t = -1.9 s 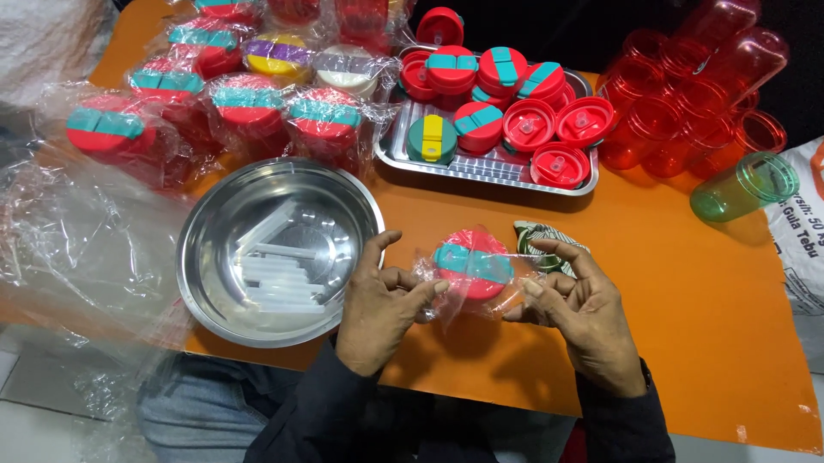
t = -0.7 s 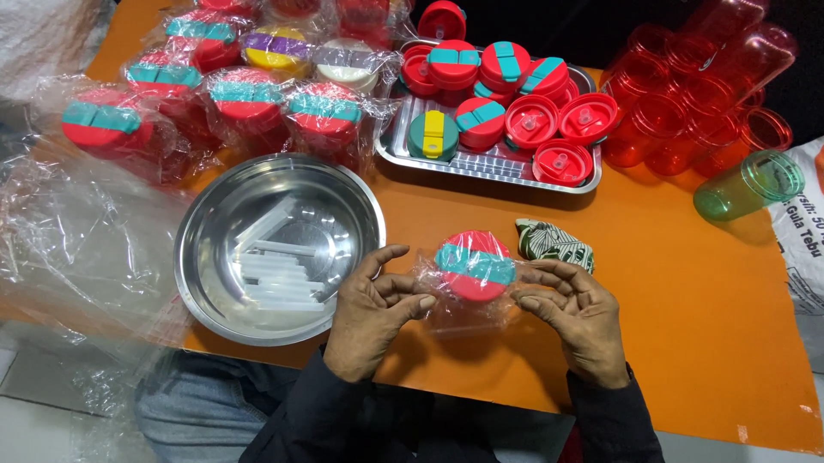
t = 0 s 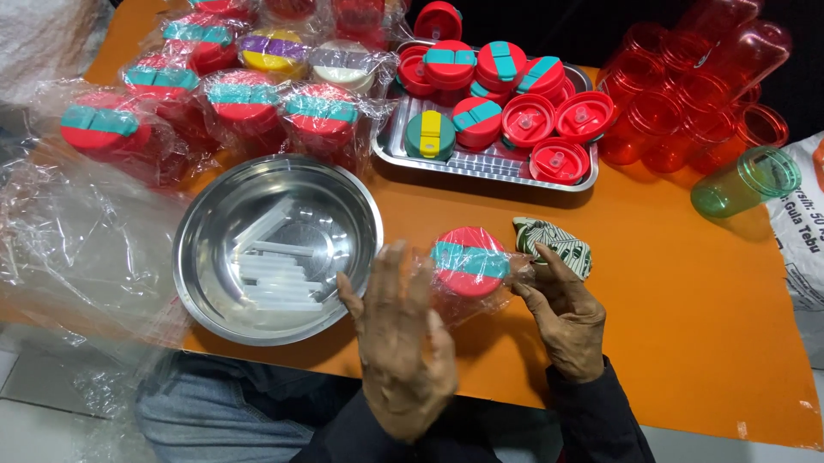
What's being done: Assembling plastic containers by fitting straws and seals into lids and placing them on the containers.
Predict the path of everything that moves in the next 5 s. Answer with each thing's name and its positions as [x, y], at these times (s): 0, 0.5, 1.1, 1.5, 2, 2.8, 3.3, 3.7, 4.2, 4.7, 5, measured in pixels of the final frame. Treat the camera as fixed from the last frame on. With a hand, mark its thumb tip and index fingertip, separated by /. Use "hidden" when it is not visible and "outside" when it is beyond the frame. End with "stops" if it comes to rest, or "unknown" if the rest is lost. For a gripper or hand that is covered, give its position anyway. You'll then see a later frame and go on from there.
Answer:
left hand: [429, 306]/[428, 260] [482, 301]/[450, 244] [476, 304]/[441, 229] [471, 303]/[448, 229] [467, 307]/[433, 236] [514, 301]/[462, 218] [486, 301]/[472, 204] [473, 300]/[463, 200] [468, 295]/[461, 225] [469, 294]/[456, 229] [468, 295]/[454, 225]
right hand: [518, 289]/[538, 248] [526, 286]/[529, 246] [437, 315]/[446, 219] [444, 319]/[461, 222] [440, 287]/[500, 220] [438, 313]/[492, 258] [462, 324]/[490, 227] [467, 307]/[467, 221] [465, 301]/[477, 217] [465, 301]/[493, 227] [462, 295]/[496, 227]

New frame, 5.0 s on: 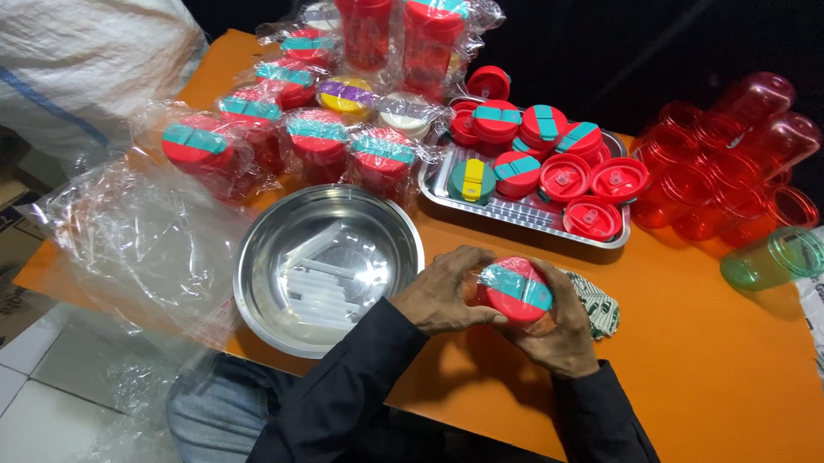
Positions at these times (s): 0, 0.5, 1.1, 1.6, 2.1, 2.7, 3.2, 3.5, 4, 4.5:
plastic-wrapped red tumbler with red and teal lid: [514, 295] [509, 291] [513, 293] [509, 289] [508, 287] [453, 148] [334, 12] [328, 19] [329, 28] [331, 31]
left hand: [503, 322]/[494, 256] [512, 326]/[490, 261] [549, 339]/[482, 257] [547, 315]/[479, 254] [540, 310]/[479, 254] [500, 168]/[405, 109] [380, 14]/outside [365, 15]/outside [363, 27]/[301, 13] [373, 37]/outside
right hand: [494, 323]/[534, 263] [495, 317]/[543, 263] [517, 312]/[552, 276] [509, 331]/[547, 277] [513, 333]/[547, 280] [476, 184]/[493, 126] [347, 46]/outside [338, 48]/outside [341, 55]/[358, 8] [346, 68]/outside

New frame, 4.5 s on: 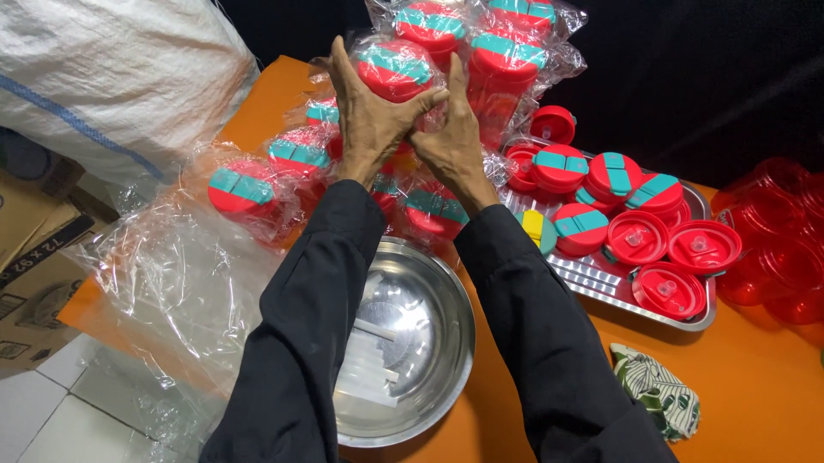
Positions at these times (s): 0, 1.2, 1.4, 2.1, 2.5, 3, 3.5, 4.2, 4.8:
plastic-wrapped red tumbler with red and teal lid: [395, 85] [409, 94] [413, 94] [407, 92] [410, 90] [413, 88] [409, 92] [415, 96] [418, 93]
left hand: [441, 93]/[337, 39] [405, 73]/[405, 45] [407, 74]/[412, 47] [405, 56]/[395, 51] [393, 55]/[386, 49] [396, 54]/[391, 44] [393, 53]/[391, 45] [409, 44]/[414, 46] [419, 58]/[405, 39]
right hand: [407, 122]/[457, 53] [398, 120]/[465, 60] [390, 114]/[450, 43] [387, 110]/[413, 67] [400, 108]/[427, 76] [404, 107]/[426, 69] [445, 90]/[517, 40] [464, 102]/[497, 34] [469, 97]/[487, 30]

